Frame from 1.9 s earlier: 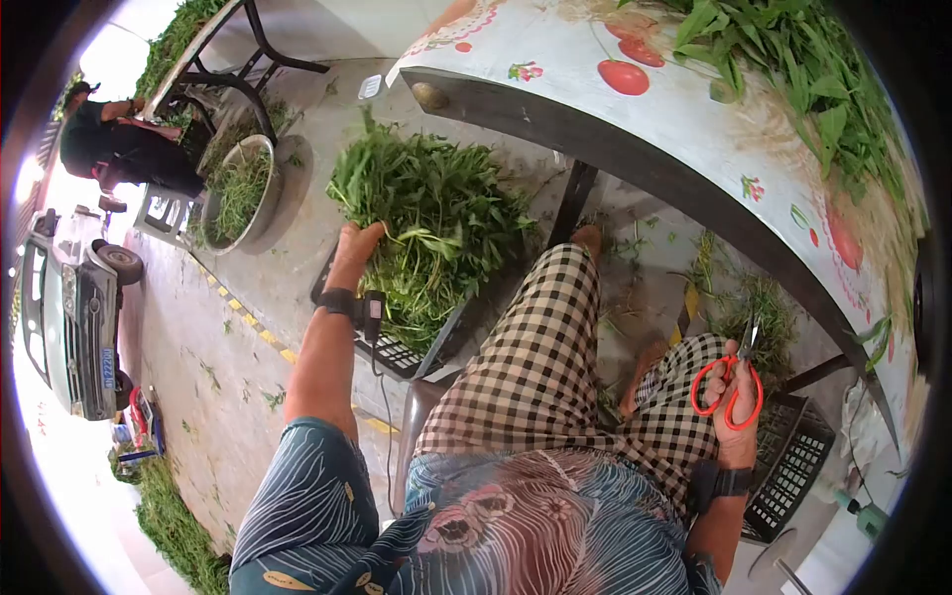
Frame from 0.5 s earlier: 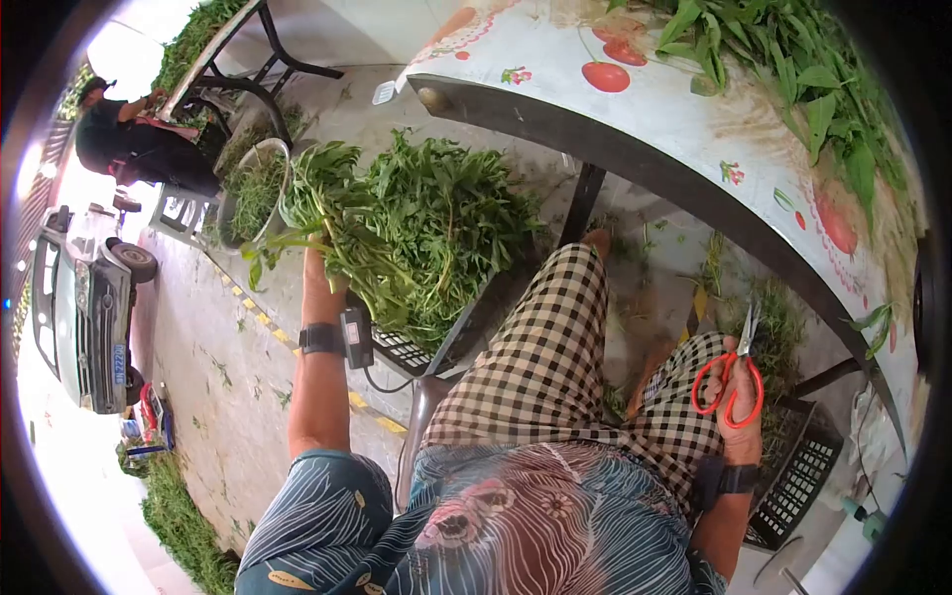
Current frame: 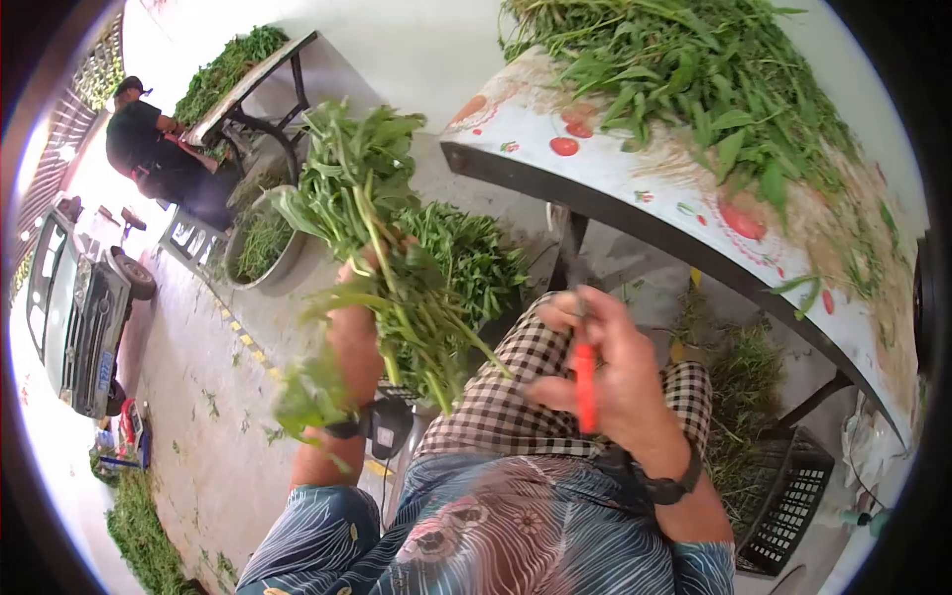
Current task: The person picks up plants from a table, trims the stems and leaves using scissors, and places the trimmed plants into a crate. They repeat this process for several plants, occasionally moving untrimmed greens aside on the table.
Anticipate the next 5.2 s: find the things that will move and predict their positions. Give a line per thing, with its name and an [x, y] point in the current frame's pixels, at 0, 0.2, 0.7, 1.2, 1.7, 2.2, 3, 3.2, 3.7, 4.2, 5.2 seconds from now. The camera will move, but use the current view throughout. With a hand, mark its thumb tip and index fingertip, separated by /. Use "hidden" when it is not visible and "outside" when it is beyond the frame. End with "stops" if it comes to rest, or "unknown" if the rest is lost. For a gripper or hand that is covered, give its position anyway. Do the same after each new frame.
red-handled scissors: [580, 335] [543, 323] [881, 313] hidden hidden hidden [740, 36] [715, 55] [852, 87] [912, 250] hidden
bunch of trimmed leafy greens: [379, 253] [445, 237] [826, 189] hidden hidden hidden hidden hidden hidden hidden hidden
long branching plant with roots: hidden hidden hidden hidden hidden hidden [640, 4] [637, 11] [704, 10] [786, 138] [758, 111]
small green sprig: [800, 290] [800, 290] [800, 290] [800, 290] [816, 285] [812, 291] [807, 263] [797, 267] [799, 233] [804, 239] [806, 239]
left hand: [370, 248]/[398, 241] [478, 276]/[501, 260] [819, 306]/[833, 282] [869, 249]/[857, 241] [847, 287]/[844, 270] [827, 274]/[836, 263] [773, 238]/[783, 215] [778, 239]/[785, 211] [774, 232]/[783, 213] [776, 227]/[781, 211] [774, 207]/[779, 194]
right hand: [530, 390]/[565, 299] [493, 394]/[552, 261] [855, 339]/[907, 293] unknown

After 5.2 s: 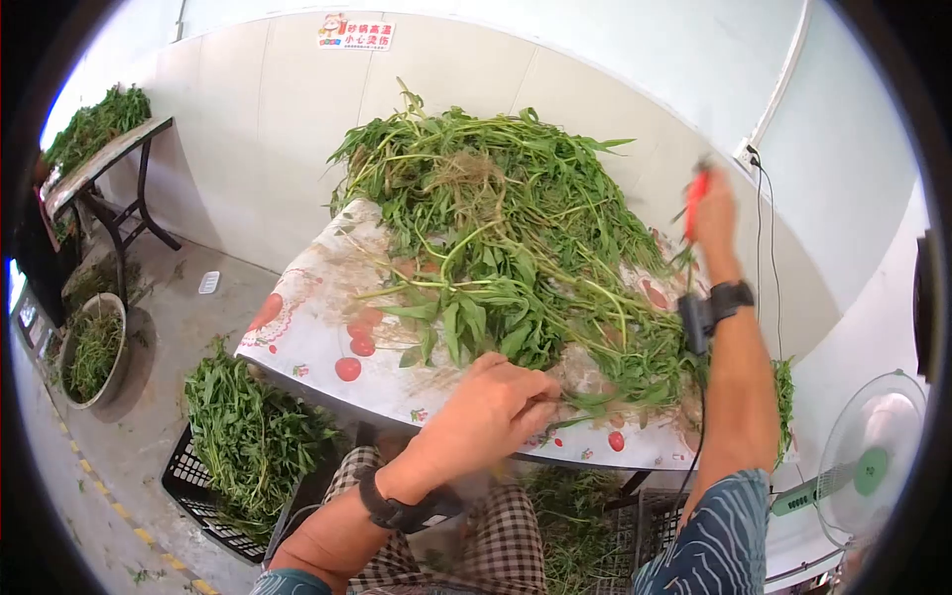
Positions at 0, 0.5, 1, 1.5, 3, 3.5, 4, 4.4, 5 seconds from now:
red-handled scissors: [698, 190] [770, 203] [653, 441] [630, 528] [516, 566] [510, 574] [556, 574] [572, 573] [680, 492]
thick leafy green stalk: hidden [644, 228] [608, 388] [601, 431] [590, 433] [608, 415] [644, 384] [560, 319] [619, 319]
left hand: [545, 409]/[551, 396] [540, 397]/[547, 389] [579, 462]/[578, 454] [522, 523]/[525, 531] [499, 538]/[492, 551] [482, 526]/[464, 525] [619, 476]/[626, 466] [448, 456]/[473, 435] [512, 514]/[547, 440]
right hand: [699, 179]/[700, 175] [751, 190]/[761, 171] [606, 454]/[632, 413] [623, 531]/[618, 496] [524, 573]/[485, 550] [511, 591]/[481, 569] outside/[525, 572] [588, 583]/[545, 559] [674, 438]/[680, 420]

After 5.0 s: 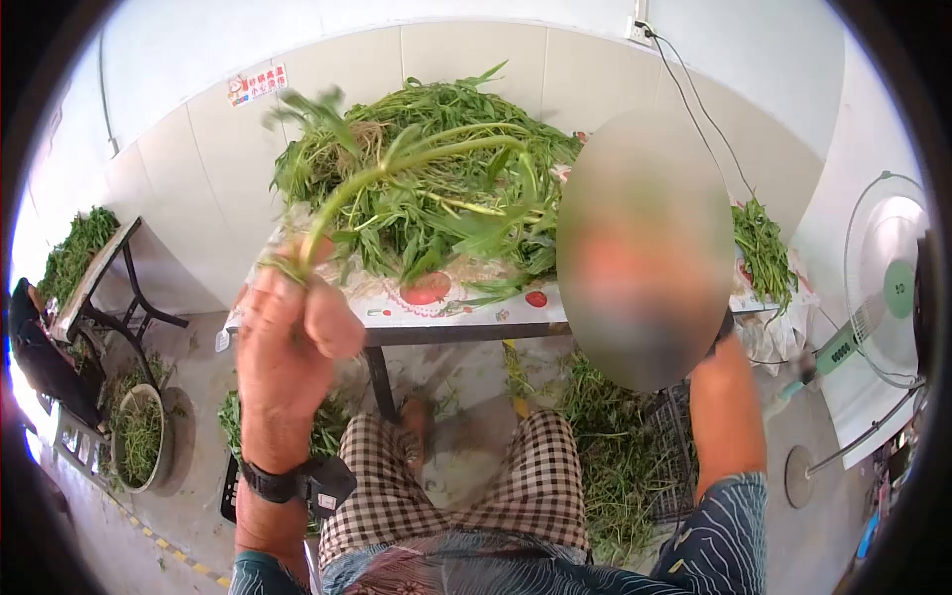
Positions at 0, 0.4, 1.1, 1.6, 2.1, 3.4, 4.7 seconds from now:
red-handled scissors: [626, 330] [673, 243] [509, 396] [473, 390] [481, 410] [482, 431] [487, 419]
thick leafy green stalk: [390, 164] [307, 190] [345, 323] [409, 330] [432, 334] [453, 358] [459, 357]
left hand: [274, 266]/[312, 233] [305, 340]/[321, 332] [355, 439]/[354, 432] [352, 447]/[360, 437] [369, 468]/[371, 454] [369, 490]/[372, 481] [377, 494]/[379, 484]
right hand: [581, 271]/[592, 258] [661, 235]/[671, 254] [511, 406]/[483, 378] [466, 403]/[452, 381] [469, 413]/[466, 404] [475, 436]/[465, 427] [477, 420]/[467, 410]

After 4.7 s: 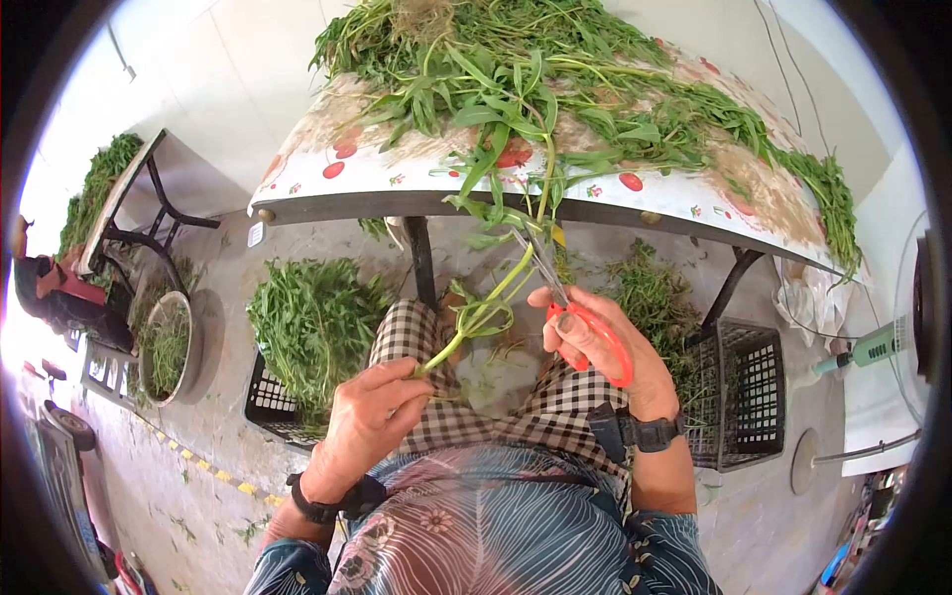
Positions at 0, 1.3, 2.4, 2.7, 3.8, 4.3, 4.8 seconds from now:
red-handled scissors: [568, 315] [628, 330] [725, 168] [836, 202] [755, 172] [769, 76] [843, 76]
thick leafy green stalk: [535, 238] [537, 90] [332, 131] [310, 154] [361, 136] [364, 145] [369, 140]
thin leafy green shoot: hidden hidden hidden hidden [726, 103] [722, 54] [804, 33]
left hand: [420, 400]/[425, 388] [516, 143]/[502, 135] [342, 170]/[353, 158] [318, 190]/[337, 203] [388, 169]/[415, 187] [386, 185]/[410, 200] [397, 190]/[422, 198]
right hand: [562, 314]/[540, 303] [633, 342]/[605, 317] [696, 144]/[702, 112] [843, 196]/[836, 148] [737, 158]/[742, 135] [764, 58]/[759, 32] unknown

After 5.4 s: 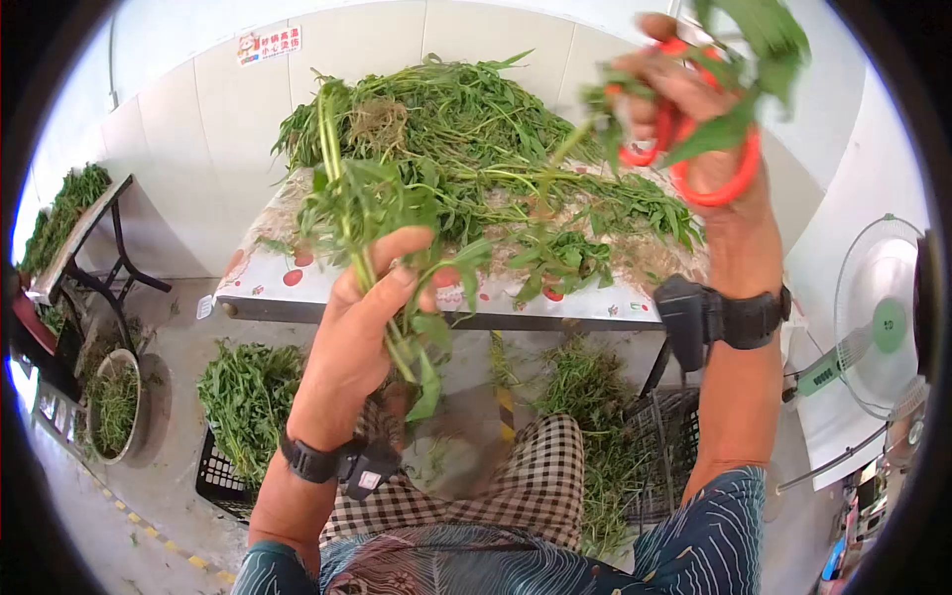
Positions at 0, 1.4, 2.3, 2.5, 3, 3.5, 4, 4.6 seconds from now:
red-handled scissors: [687, 112] [476, 458] [575, 402] [679, 307] [560, 174] [574, 149] [523, 212] [551, 298]
thick leafy green stalk: [361, 238] [316, 289] [330, 277] [308, 256] [340, 228] [339, 229] [371, 226] [348, 234]
thin leafy green shoot: [640, 89] [349, 335] [280, 231] [255, 191] [282, 155] [278, 163] hidden hidden
left hand: [407, 270]/[427, 243] [332, 310]/[354, 316] [342, 325]/[357, 337] [321, 283]/[336, 288] [358, 256]/[367, 260] [358, 258]/[370, 263] [417, 242]/[437, 230] [383, 237]/[395, 225]
right hand: [682, 69]/[640, 43] [465, 478]/[449, 431] [571, 409]/[550, 392] [649, 305]/[655, 283] [559, 173]/[562, 162] [553, 143]/[554, 135] [508, 198]/[500, 187] [559, 265]/[519, 304]

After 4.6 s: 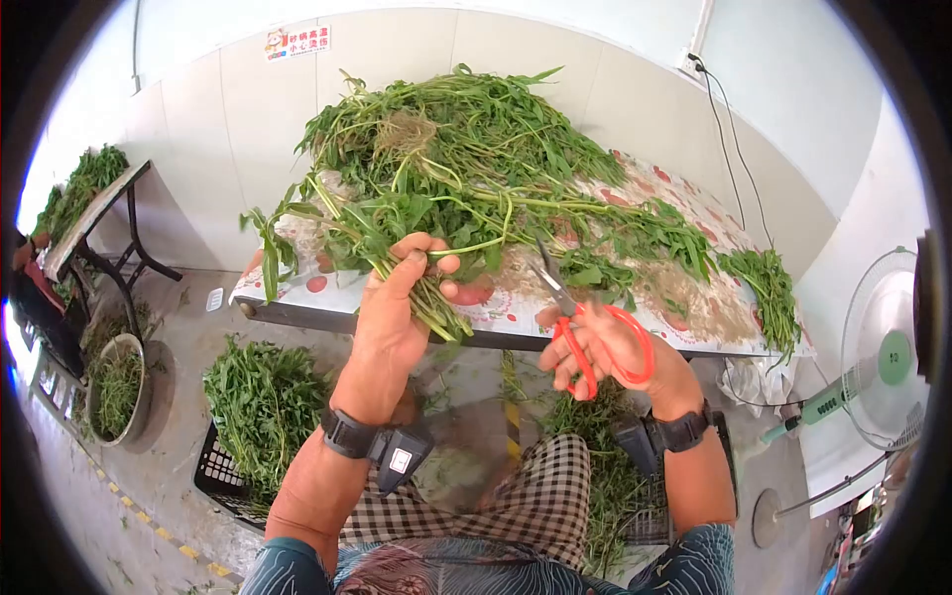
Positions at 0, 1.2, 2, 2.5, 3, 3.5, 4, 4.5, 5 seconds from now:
red-handled scissors: [580, 324] [506, 220] [682, 231] [551, 373] [509, 387] [502, 379] [471, 432] [498, 435] [536, 370]
thick leafy green stalk: [379, 245] [322, 251] [314, 275] [351, 332] [426, 381] [386, 360] [267, 355] stops
curved pale green shoot: hidden [537, 206] [610, 170] [516, 314] [478, 369] [476, 360] [368, 357] [379, 386] hidden
left hand: [416, 252]/[428, 241] [336, 247]/[340, 256] [336, 270]/[347, 287] [386, 360]/[398, 354] [462, 442]/[477, 444] [438, 419]/[443, 416] [282, 377]/[301, 372] [300, 387]/[318, 395] [299, 370]/[318, 377]
right hand: [591, 293]/[546, 328] [509, 220]/[502, 204] [659, 232]/[661, 201] [519, 390]/[526, 353] [481, 397]/[489, 355] [478, 380]/[474, 357] [480, 434]/[443, 409] [483, 443]/[466, 427] [518, 363]/[516, 354]

